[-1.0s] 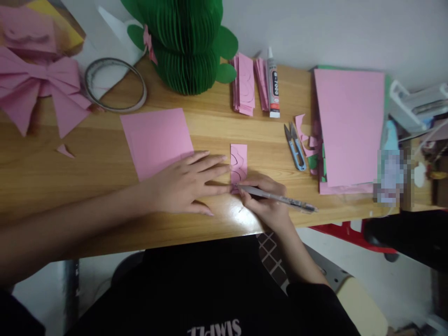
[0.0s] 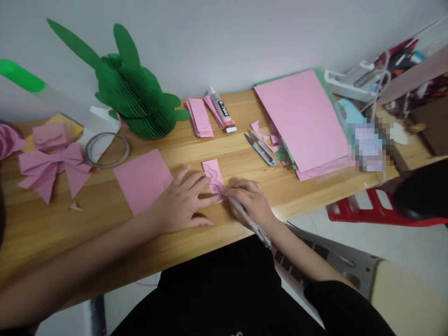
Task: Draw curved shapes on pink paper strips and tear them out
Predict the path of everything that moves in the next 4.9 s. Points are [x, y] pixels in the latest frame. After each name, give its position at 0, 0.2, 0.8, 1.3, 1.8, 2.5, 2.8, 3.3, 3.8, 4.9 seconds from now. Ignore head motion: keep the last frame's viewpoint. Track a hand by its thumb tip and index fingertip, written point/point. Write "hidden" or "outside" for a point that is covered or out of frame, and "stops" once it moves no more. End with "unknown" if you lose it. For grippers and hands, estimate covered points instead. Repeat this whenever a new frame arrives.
translucent gray pen: [249, 220] [248, 220] [252, 216] [260, 210] [256, 211] [252, 208] [251, 194] [252, 185] [259, 194] [262, 197]
right hand: [232, 198]/[221, 195] [231, 197]/[221, 195] [231, 196]/[222, 190] [233, 194]/[233, 189] [229, 195]/[229, 192] [227, 192]/[226, 189] [224, 188]/[223, 185] [224, 185]/[222, 182] [231, 191]/[230, 190] [232, 196]/[230, 196]

